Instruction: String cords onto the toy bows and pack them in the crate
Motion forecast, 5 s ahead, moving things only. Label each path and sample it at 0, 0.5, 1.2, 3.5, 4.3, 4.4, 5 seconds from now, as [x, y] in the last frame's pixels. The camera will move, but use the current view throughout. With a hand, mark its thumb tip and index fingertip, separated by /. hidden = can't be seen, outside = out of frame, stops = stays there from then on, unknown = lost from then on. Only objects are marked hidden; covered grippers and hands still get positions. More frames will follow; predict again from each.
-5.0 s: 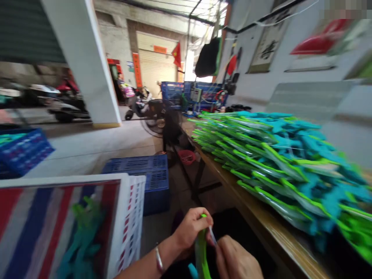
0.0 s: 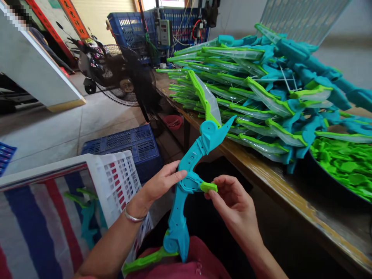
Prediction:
teal and green toy bow: [187, 183] [188, 183] [190, 182] [142, 185] [143, 185] [144, 186] [147, 184]
small green plastic cap: [209, 187] [194, 185] [196, 185] hidden hidden hidden hidden
left hand: [189, 172]/[190, 173] [190, 187]/[190, 182] [198, 183]/[194, 178] [125, 170]/[157, 166] [129, 168]/[152, 168] [135, 166]/[152, 168] [136, 168]/[155, 168]
right hand: [210, 189]/[213, 182] [200, 189]/[201, 187] [203, 189]/[200, 187] unknown

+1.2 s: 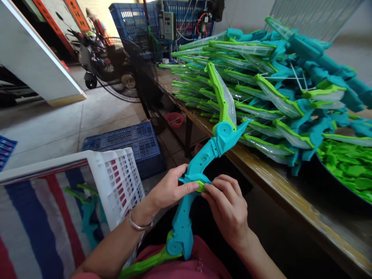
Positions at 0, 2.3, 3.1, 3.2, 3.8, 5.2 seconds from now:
teal and green toy bow: [193, 183] [144, 186] [145, 186] [146, 186] [149, 184] [151, 172]
small green plastic cap: hidden hidden [162, 179] [157, 182] [161, 181] [159, 168]
left hand: [201, 184]/[197, 179] [127, 170]/[160, 166] [131, 168]/[154, 167] [137, 166]/[154, 168] [138, 168]/[157, 168] [134, 159]/[159, 156]

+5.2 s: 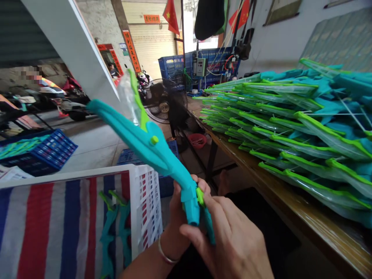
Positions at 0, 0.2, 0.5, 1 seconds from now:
teal and green toy bow: [191, 198] [199, 196] [209, 197] [227, 193]
small green plastic cap: [200, 196] [208, 194] hidden hidden
left hand: [177, 182]/[195, 182] [184, 179]/[202, 182] [195, 178]/[208, 182] [209, 172]/[223, 180]
right hand: [185, 231]/[201, 195] [188, 218]/[208, 201] [205, 212]/[220, 202] [224, 200]/[237, 201]

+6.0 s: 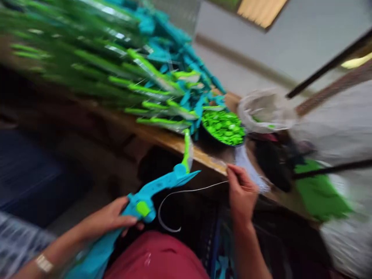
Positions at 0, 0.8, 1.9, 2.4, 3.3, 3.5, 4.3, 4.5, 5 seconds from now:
teal and green toy bow: hidden [131, 227] [137, 224] [116, 234] outside outside outside outside outside
white cord: [174, 193] [177, 217] hidden hidden outside hidden outside hidden [92, 228]
right hand: [223, 171]/[222, 168] [205, 157]/[202, 158] [206, 159]/[205, 161] unknown

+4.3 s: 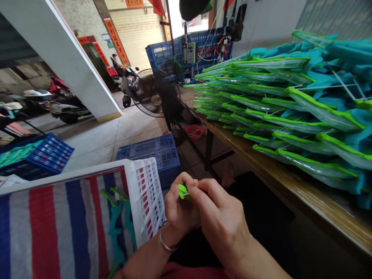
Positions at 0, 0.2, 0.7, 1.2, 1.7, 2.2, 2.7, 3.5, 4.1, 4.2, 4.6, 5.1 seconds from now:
teal and green toy bow: [189, 209] [187, 206] [200, 236] [206, 246] [213, 242] [214, 250] [216, 258] [215, 257] [219, 261] [221, 261] [238, 271] [217, 249]
white cord: [187, 195] [183, 194] [263, 231] [206, 191] [201, 183] [203, 190] [202, 193] [201, 192] [202, 195] [204, 195] [212, 200] [220, 205]
left hand: [179, 183]/[190, 193] [172, 182]/[194, 190] [186, 185]/[194, 172] [195, 182]/[197, 188] [198, 182]/[201, 187] [198, 180]/[200, 192] [199, 185]/[199, 192] [200, 182]/[198, 192] [199, 183]/[197, 193] [199, 182]/[196, 193] [203, 183]/[199, 194] [213, 183]/[208, 195]
right hand: [194, 197]/[188, 196] [192, 196]/[186, 191] [200, 193]/[190, 190] [209, 172]/[206, 176] [200, 180]/[205, 189] [209, 184]/[204, 190] [205, 185]/[204, 189] [209, 186]/[207, 194] [206, 192]/[206, 196] [211, 194]/[212, 200] [224, 204]/[226, 214] [235, 209]/[235, 214]

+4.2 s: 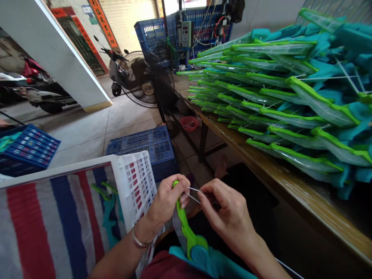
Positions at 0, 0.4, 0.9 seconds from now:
teal and green toy bow: [209, 262] [226, 271] [205, 249]
white cord: [194, 195] [202, 199] [210, 204]
left hand: [190, 181]/[187, 191] [194, 182]/[189, 192] [203, 182]/[198, 194]
right hand: [202, 194]/[202, 200] [214, 203]/[216, 213] [226, 208]/[225, 213]

